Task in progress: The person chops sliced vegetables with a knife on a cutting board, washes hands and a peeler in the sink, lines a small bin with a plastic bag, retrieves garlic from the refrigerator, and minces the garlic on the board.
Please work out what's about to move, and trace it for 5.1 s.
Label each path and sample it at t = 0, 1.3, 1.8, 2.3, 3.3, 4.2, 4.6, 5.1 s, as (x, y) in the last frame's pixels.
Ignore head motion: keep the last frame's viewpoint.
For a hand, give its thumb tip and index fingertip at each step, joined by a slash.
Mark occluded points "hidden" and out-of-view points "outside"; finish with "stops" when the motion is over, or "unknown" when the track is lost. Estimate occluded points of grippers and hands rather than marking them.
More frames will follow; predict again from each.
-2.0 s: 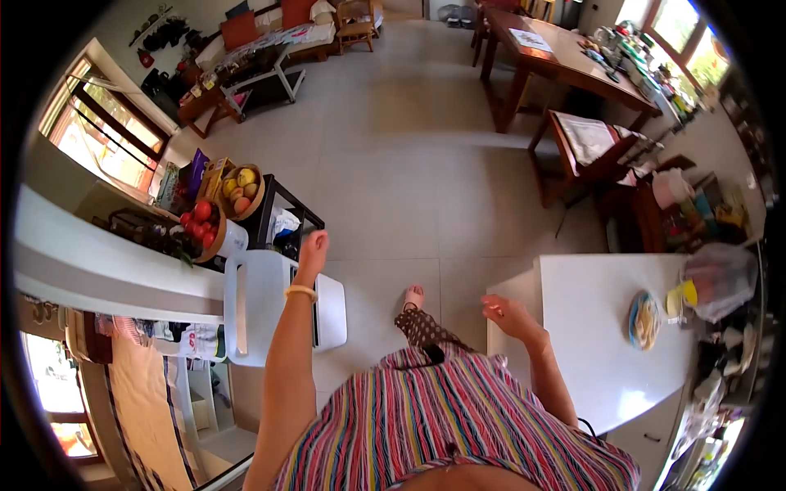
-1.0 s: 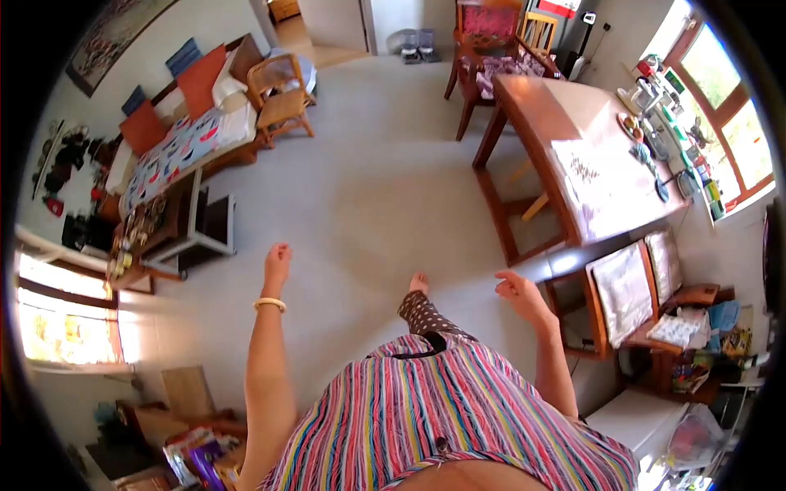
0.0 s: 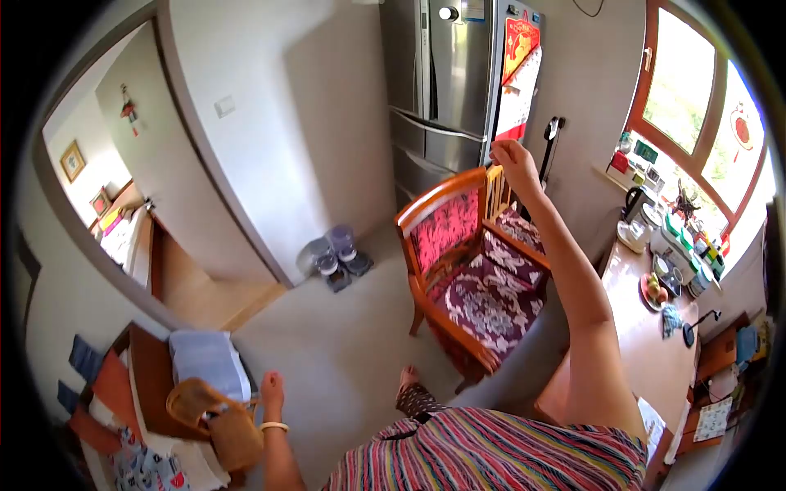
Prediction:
stainless steel right refrigerator door: (461, 68) (485, 61) (513, 78) (543, 91) (468, 77) (468, 77) hidden hidden
clear plastic bag of peeled garlic: hidden hidden (409, 12) (469, 16) (381, 99) (360, 416) outside hidden
left hand: (277, 375)/(279, 378) (358, 100)/(361, 100) (390, 10)/(395, 8) (474, 3)/(479, 3) (384, 82)/(383, 83) (374, 405)/(377, 408) outside unknown
right hand: (495, 146)/(492, 145) (424, 88)/(435, 91) (462, 110)/(472, 121) (499, 117)/(501, 126) (388, 83)/(393, 83) (343, 425)/(346, 424) outside unknown

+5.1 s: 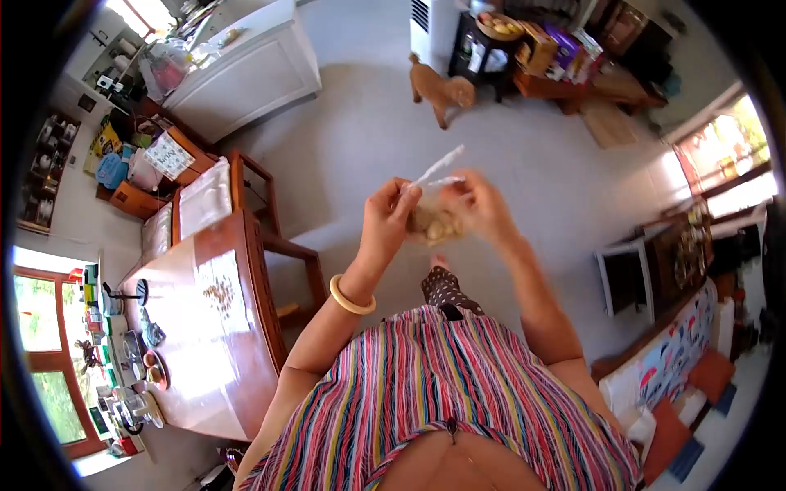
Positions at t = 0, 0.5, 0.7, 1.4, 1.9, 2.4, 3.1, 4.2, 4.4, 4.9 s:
clear plastic bag of peeled garlic: (434, 218) (358, 60) (349, 23) outside outside outside outside (180, 24) stops
left hand: (416, 191)/(418, 202) (346, 46)/(344, 48) (340, 5)/(339, 8) outside outside outside outside (179, 26)/(178, 27) stops
right hand: (451, 188)/(454, 187) (361, 35)/(358, 34) (353, 6)/(348, 4) outside outside outside outside (178, 19)/(177, 20) (181, 27)/(181, 29) (181, 29)/(180, 31)

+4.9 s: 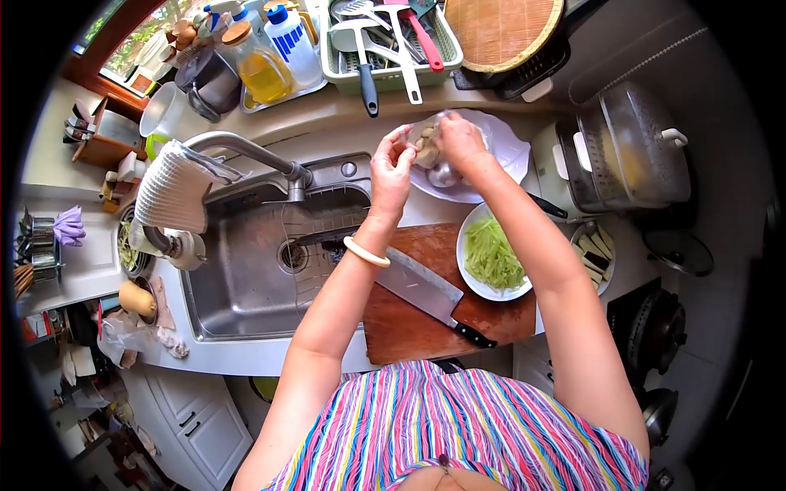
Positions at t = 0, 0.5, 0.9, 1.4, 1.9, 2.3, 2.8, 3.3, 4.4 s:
clear plastic bag of peeled garlic: (427, 147) (450, 143) (430, 144) (430, 149) stops
cleaver with black handle: (427, 292) (427, 292) (427, 292) (424, 290) (422, 296) (462, 334) (432, 331) (420, 321) (449, 353)
peeled garlic clove: hidden hidden hidden hidden hidden (413, 261) (377, 322) (345, 336) (413, 335)
left hand: (414, 149)/(411, 129) (444, 158)/(455, 144) (442, 145)/(453, 130) (434, 147)/(445, 135) (441, 140)/(444, 127) (407, 271)/(407, 260) (384, 325)/(381, 313) (355, 342)/(347, 329) (416, 321)/(424, 314)
right hand: (438, 136)/(441, 127) (475, 160)/(476, 152) (529, 209)/(528, 195) (463, 339)/(472, 321) (452, 351)/(461, 341) (465, 393)/(472, 375) (428, 391)/(429, 375) (409, 381)/(409, 363) (419, 402)/(434, 388)

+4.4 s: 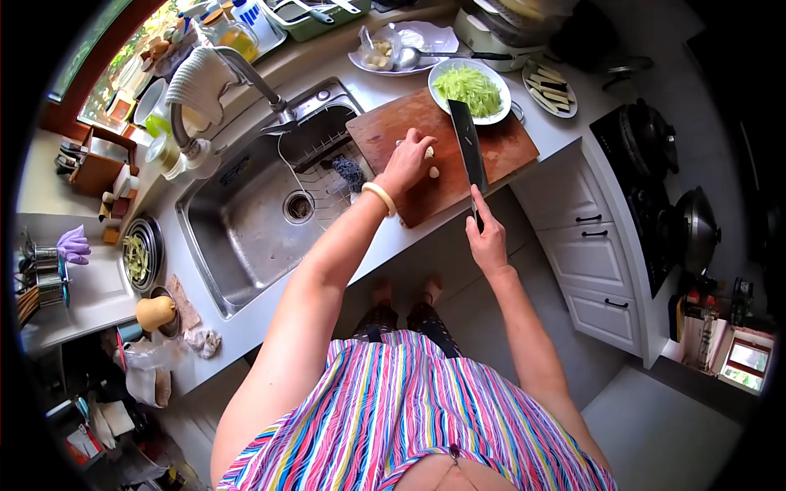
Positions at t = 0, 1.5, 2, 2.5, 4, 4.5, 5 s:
cleaver with black handle: (469, 150) (483, 161) (473, 151) (457, 147) stops
peeled garlic clove: (434, 172) (451, 172) (458, 161) (460, 158) (461, 155) stops
peeled garlic clove: (429, 152) (403, 140) stops
left hand: (429, 155)/(433, 145) (446, 182)/(450, 171) (451, 165)/(454, 157) (454, 165)/(453, 160) (449, 162)/(450, 159) stops
right hand: (472, 219)/(476, 186) (485, 222)/(489, 197) (491, 192)/(494, 182) (483, 187)/(487, 183) stops

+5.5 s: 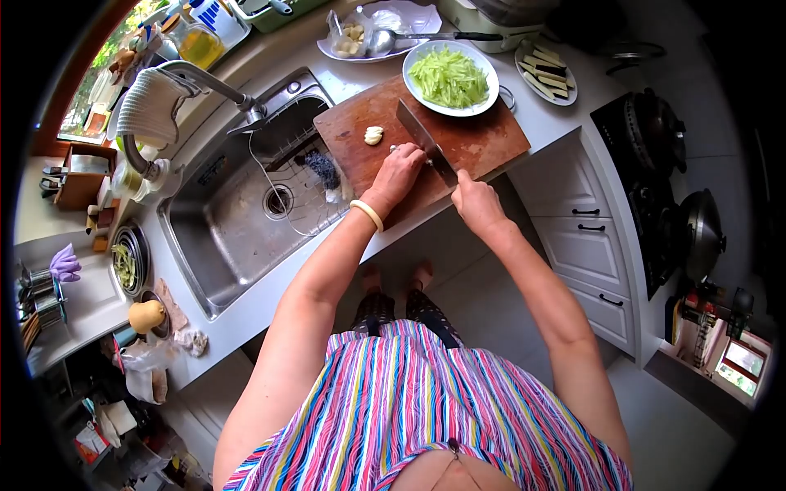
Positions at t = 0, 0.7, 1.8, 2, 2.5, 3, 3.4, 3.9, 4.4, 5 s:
peeled garlic clove: (373, 135) (374, 134) (424, 158) (424, 158) (427, 156) (426, 156) (426, 155) (430, 153) (438, 150) (438, 149)
left hand: (421, 160)/(424, 157) (381, 136)/(379, 123) (420, 161)/(420, 157) stops

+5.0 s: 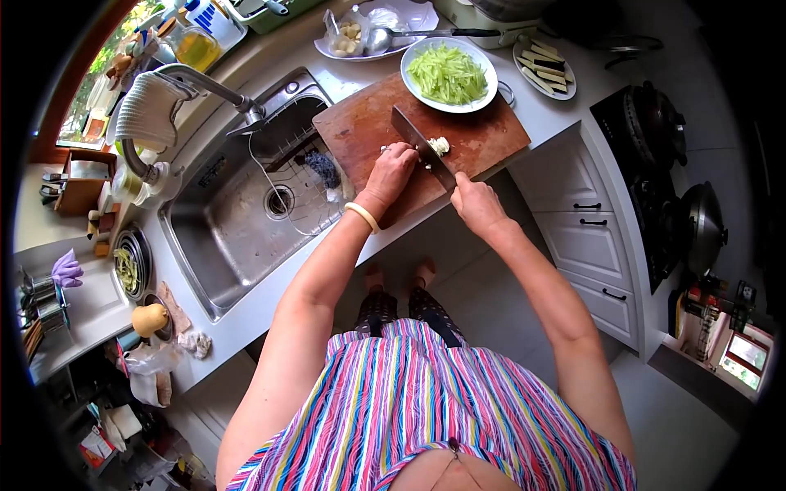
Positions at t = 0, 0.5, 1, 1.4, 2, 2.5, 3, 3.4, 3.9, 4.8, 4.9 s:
cleaver with black handle: (425, 149) (452, 138) (438, 142) (432, 143) (442, 140) (442, 142) (438, 143) (457, 142) (451, 139) (448, 141) (439, 144)
peeled garlic clove: (437, 146) (438, 148) (425, 153) (423, 154) (425, 153) (430, 152) (431, 152) (441, 147) (432, 152) stops
left hand: (414, 160)/(416, 157) (422, 156)/(429, 150) (411, 167)/(417, 158) (405, 161)/(413, 152) (404, 163)/(410, 155) (417, 155)/(426, 145) (414, 159)/(423, 148) (426, 155)/(437, 147) (410, 156)/(421, 147) (416, 164)/(423, 154) (416, 164)/(423, 154)
right hand: (458, 190)/(463, 188) (482, 184)/(488, 183) (466, 187)/(472, 185) (459, 191)/(466, 189) (469, 188)/(475, 187) (470, 184)/(476, 183) (467, 187)/(474, 186) (486, 185)/(491, 185) (480, 185)/(486, 183) (469, 191)/(476, 189) (467, 191)/(473, 189)

